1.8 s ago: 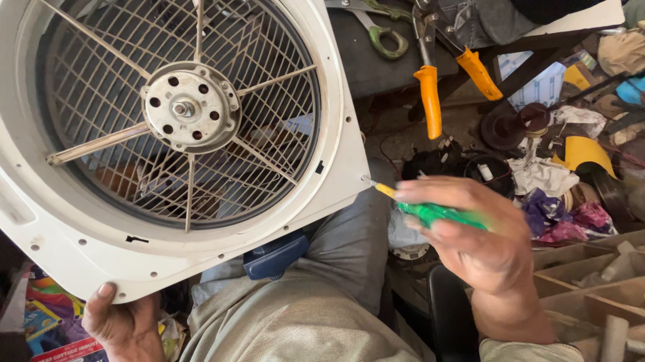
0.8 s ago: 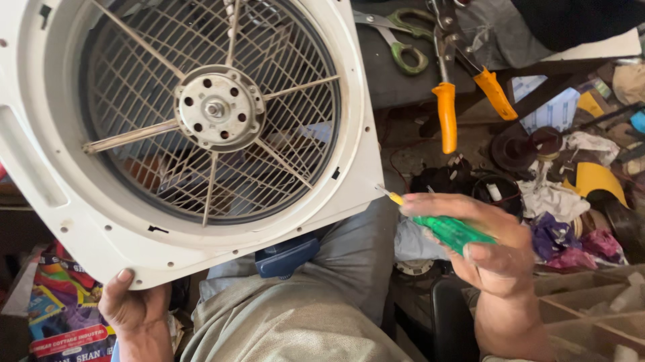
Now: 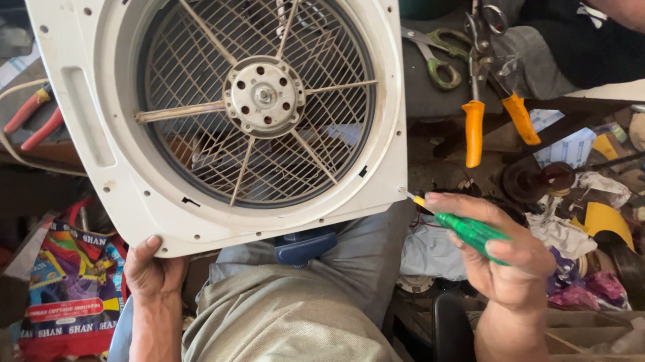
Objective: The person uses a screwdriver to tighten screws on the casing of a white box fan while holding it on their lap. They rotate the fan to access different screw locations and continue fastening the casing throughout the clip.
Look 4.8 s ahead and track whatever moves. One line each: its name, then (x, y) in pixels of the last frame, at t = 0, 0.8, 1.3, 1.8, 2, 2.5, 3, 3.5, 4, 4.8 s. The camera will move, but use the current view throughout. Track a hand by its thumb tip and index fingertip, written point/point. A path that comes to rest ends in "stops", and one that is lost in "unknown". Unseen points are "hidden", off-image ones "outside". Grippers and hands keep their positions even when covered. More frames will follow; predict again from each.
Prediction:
white and blue box fan: (264, 97) (272, 92) (277, 95) (276, 94) (274, 94) (268, 85) (269, 84) (268, 86) (271, 88) (234, 99)
green-handled screwdriver: (450, 222) (457, 222) (452, 225) (455, 217) (448, 217) (444, 216) (450, 213) (450, 215) (441, 221) (318, 197)
left hand: (157, 241)/(153, 202) (161, 238)/(160, 202) (168, 236)/(164, 199) (170, 232)/(166, 197) (169, 232)/(163, 194) (161, 230)/(159, 191) (162, 231)/(161, 193) (163, 234)/(161, 196) (166, 236)/(160, 196) (130, 210)/(116, 166)
right hand: (440, 249)/(485, 224) (454, 238)/(489, 227) (455, 246)/(470, 224) (456, 212)/(483, 190) (441, 234)/(473, 214) (445, 235)/(472, 225) (448, 226)/(484, 209) (441, 219)/(484, 199) (437, 234)/(481, 221) (303, 211)/(282, 174)

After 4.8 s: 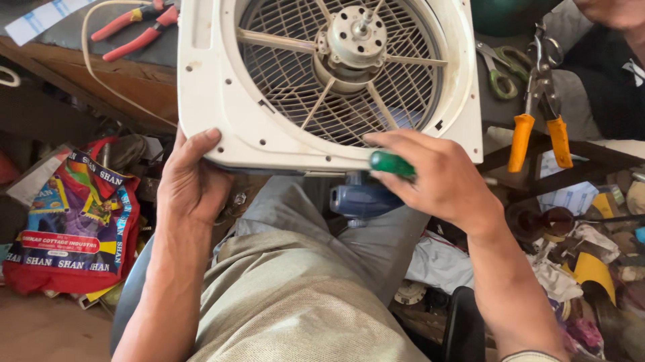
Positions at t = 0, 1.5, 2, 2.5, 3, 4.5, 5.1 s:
white and blue box fan: (348, 58) (341, 41) (336, 30) (327, 40) (312, 45) (279, 49) (277, 25)
green-handled screwdriver: (393, 165) (402, 111) (374, 114) (380, 120) (377, 118) (288, 111) (270, 102)
left hand: (214, 134)/(205, 93) (294, 135)/(278, 97) (300, 131)/(284, 99) (296, 132)/(279, 97) (300, 129)/(294, 93) (303, 119)/(271, 67) (311, 111)/(265, 59)
right hand: (373, 176)/(367, 136) (372, 140)/(370, 108) (348, 141)/(347, 90) (338, 130)/(355, 79) (340, 130)/(352, 81) (255, 124)/(251, 52) (241, 108)/(243, 43)

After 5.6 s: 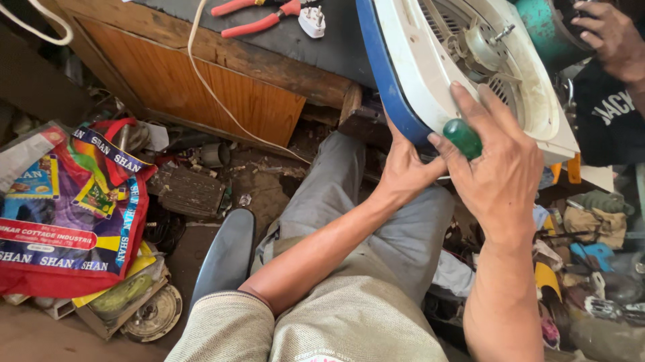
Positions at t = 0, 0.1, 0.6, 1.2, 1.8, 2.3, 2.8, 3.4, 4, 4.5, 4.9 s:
white and blue box fan: (467, 55) (467, 55) (467, 55) (484, 58) (509, 73) (506, 71) (506, 78) (509, 81) (507, 83) stops
green-handled screwdriver: (464, 139) (469, 136) (472, 132) (482, 130) (476, 147) (487, 149) (485, 150) (485, 148) (486, 148) (485, 151) (476, 151)
left hand: (454, 151)/(435, 101) (440, 145)/(419, 98) (414, 116)/(409, 91) (415, 113)/(405, 87) (418, 116)/(414, 91) (424, 127)/(422, 103) (423, 125)/(413, 96) (422, 128)/(414, 98) (421, 130)/(411, 99) (417, 129)/(408, 97) (432, 125)/(416, 101)
right hand: (427, 134)/(459, 85) (431, 132)/(463, 83) (438, 140)/(463, 87) (440, 139)/(472, 89) (450, 138)/(487, 105) (454, 143)/(492, 109) (454, 150)/(489, 114) (456, 152)/(487, 119) (455, 156)/(487, 119) (456, 164)/(484, 118) (455, 161)/(475, 121)

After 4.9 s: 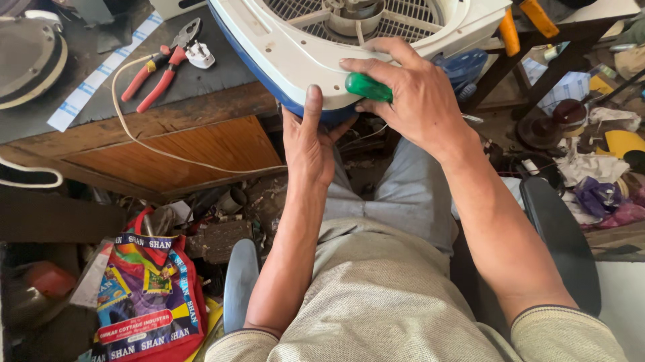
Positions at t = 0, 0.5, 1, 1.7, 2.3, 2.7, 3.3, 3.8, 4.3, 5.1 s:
green-handled screwdriver: (371, 87) (366, 96) (514, 77) (426, 158) (387, 157) (354, 131) (360, 141) (347, 119) (346, 126) (356, 135)
left hand: (312, 92)/(301, 75) (306, 100)/(296, 84) (305, 125)/(292, 109) (305, 142)/(292, 126) (302, 145)/(294, 131) (303, 147)/(293, 131) (303, 148)/(294, 131) (309, 148)/(296, 132) (308, 149)/(296, 133) (311, 144)/(301, 130)
right hand: (363, 107)/(346, 64) (349, 111)/(337, 63) (496, 104)/(491, 79) (478, 152)/(445, 132) (400, 171)/(362, 143) (358, 167)/(327, 117) (367, 162)/(350, 120) (342, 141)/(337, 88) (363, 146)/(336, 113) (387, 117)/(364, 125)

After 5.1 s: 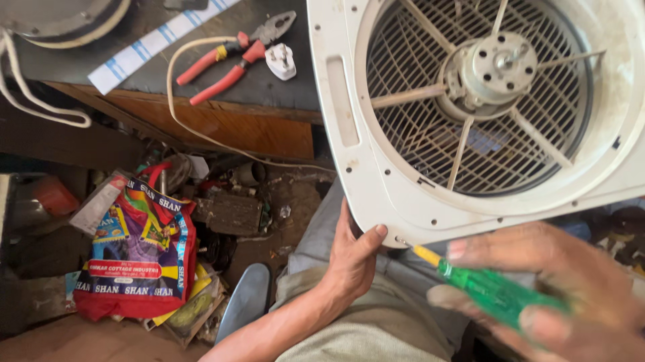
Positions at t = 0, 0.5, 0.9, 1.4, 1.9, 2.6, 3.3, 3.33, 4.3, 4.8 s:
white and blue box fan: (484, 80) (484, 80) (482, 80) (481, 81) (478, 66) (458, 61) (455, 59) (455, 59) (464, 64) (468, 76)
green-handled screwdriver: (466, 281) (461, 277) (461, 279) (456, 286) (464, 300) (460, 288) (425, 272) (427, 272) (454, 273) (449, 274)
left hand: (383, 229)/(367, 185) (384, 229)/(369, 185) (383, 228)/(366, 186) (382, 228)/(366, 189) (369, 222)/(362, 195) (361, 222)/(353, 203) (364, 234)/(356, 214) (364, 234)/(356, 214) (367, 232)/(359, 212) (370, 215)/(359, 192)
right hand: (533, 303)/(473, 256) (520, 284)/(456, 237) (470, 313)/(460, 256) (513, 346)/(442, 260) (455, 314)/(443, 343) (490, 325)/(462, 320) (449, 287)/(438, 291) (451, 293)/(438, 296) (454, 282)/(453, 309) (438, 307)/(440, 305)

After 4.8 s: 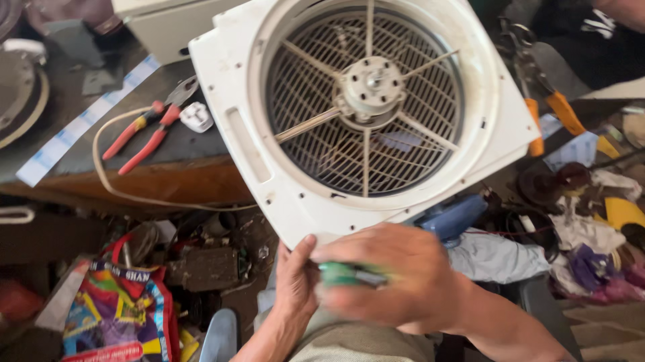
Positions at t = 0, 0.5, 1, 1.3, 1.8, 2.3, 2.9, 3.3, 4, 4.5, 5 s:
white and blue box fan: (367, 97) (361, 94) (365, 98) (365, 99) (370, 97) (378, 96) (378, 101) (379, 105) (378, 101) (378, 104) (386, 102)
green-handled screwdriver: (341, 274) (419, 257) (348, 275) (351, 261) (362, 285) (385, 212) (322, 197) (254, 202) (261, 196) (234, 194) (262, 195)
left hand: (311, 234)/(302, 215) (311, 234)/(302, 209) (313, 235)/(304, 209) (317, 234)/(308, 207) (321, 235)/(310, 206) (331, 241)/(316, 205) (322, 239)/(315, 198) (320, 225)/(318, 199) (321, 227)/(317, 199) (323, 226)/(320, 200) (327, 226)/(322, 200)
right hand: (340, 305)/(330, 303) (411, 274)/(415, 238) (381, 295)/(345, 280) (389, 273)/(357, 252) (392, 306)/(350, 264) (386, 232)/(352, 182) (329, 213)/(310, 188) (270, 228)/(234, 207) (278, 220)/(231, 192) (259, 221)/(186, 196) (284, 228)/(226, 178)

